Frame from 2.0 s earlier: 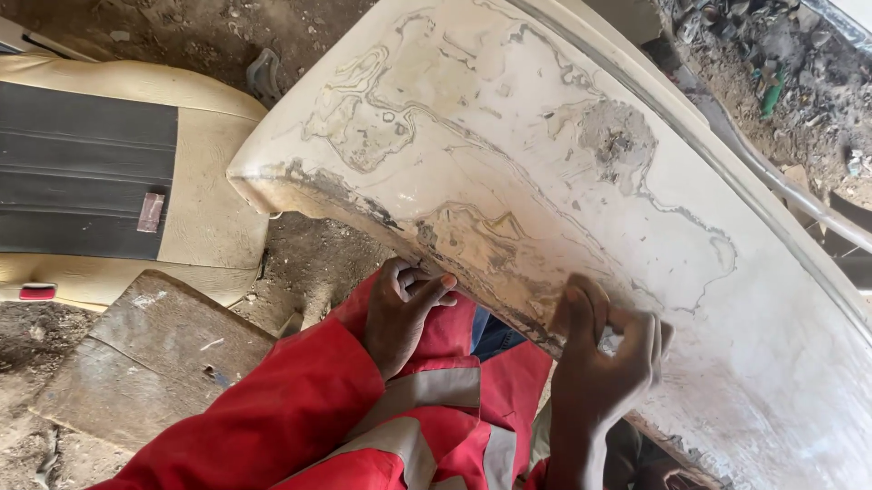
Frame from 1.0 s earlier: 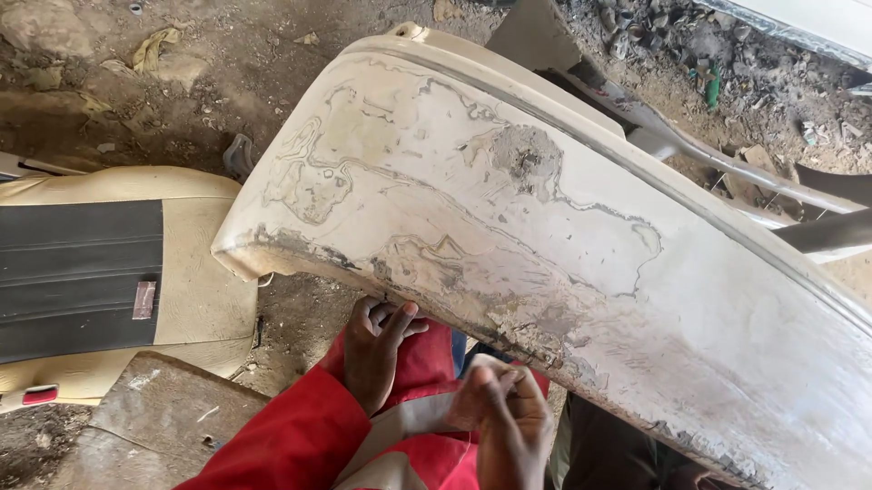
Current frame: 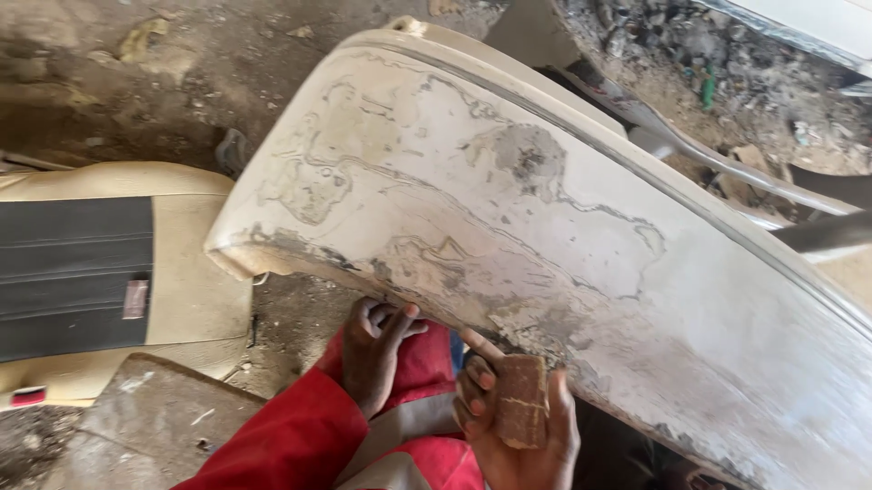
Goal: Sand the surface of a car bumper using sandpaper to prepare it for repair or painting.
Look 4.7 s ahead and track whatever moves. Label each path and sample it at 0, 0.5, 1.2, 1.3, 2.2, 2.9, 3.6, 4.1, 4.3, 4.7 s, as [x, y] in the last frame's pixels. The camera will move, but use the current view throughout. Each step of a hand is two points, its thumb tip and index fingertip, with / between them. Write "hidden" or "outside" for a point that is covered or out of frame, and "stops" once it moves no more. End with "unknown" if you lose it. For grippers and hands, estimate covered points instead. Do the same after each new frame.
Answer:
folded reddish-brown sandpaper: [520, 400] [510, 391] [533, 369] [534, 366] [519, 302] [532, 306] [506, 247] [487, 230] [503, 247] [513, 255]
right hand: [561, 371]/[462, 331] [529, 373]/[482, 374] [565, 371]/[522, 338] [567, 367]/[523, 338] [500, 311]/[516, 289] [511, 315]/[530, 293] [494, 271]/[501, 240] [473, 254]/[483, 219] [486, 277]/[501, 241] [504, 270]/[510, 243]

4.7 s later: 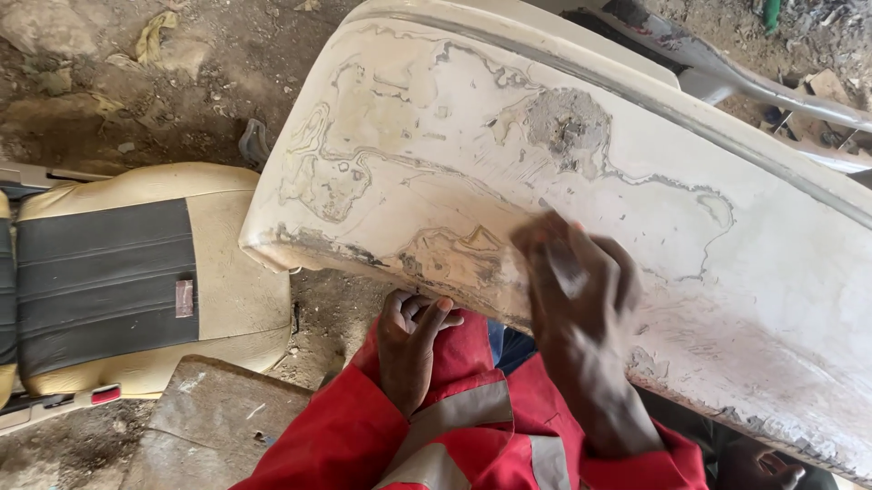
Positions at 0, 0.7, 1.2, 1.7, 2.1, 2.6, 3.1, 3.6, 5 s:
folded reddish-brown sandpaper: [545, 242] [548, 245] [582, 278] [496, 201] [589, 280] [529, 241] [488, 209] [569, 291] [532, 270]
right hand: [535, 257]/[541, 231] [536, 264]/[541, 239] [570, 288]/[577, 282] [495, 222]/[494, 193] [575, 286]/[585, 279] [523, 263]/[527, 236] [486, 230]/[489, 198] [562, 299]/[562, 284] [524, 287]/[530, 264]

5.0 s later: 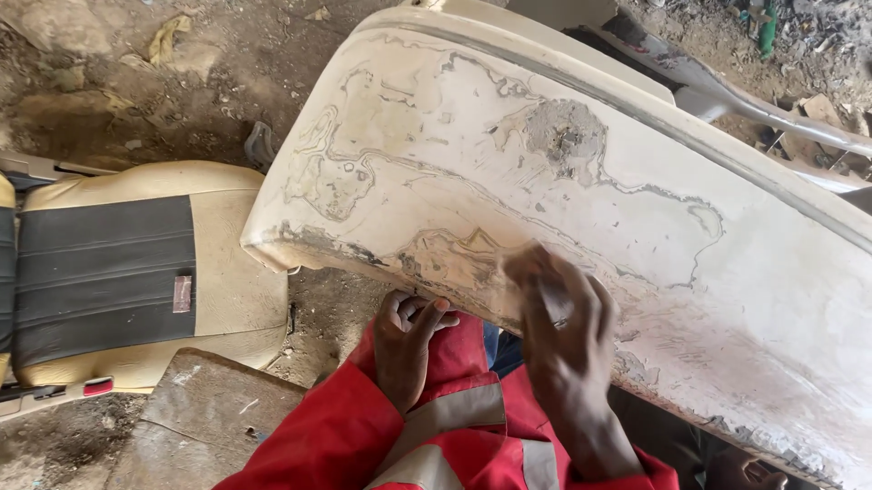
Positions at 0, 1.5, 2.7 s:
folded reddish-brown sandpaper: [533, 272] [510, 235] [528, 273]
right hand: [525, 289]/[531, 265] [514, 267]/[509, 226] [521, 294]/[526, 263]

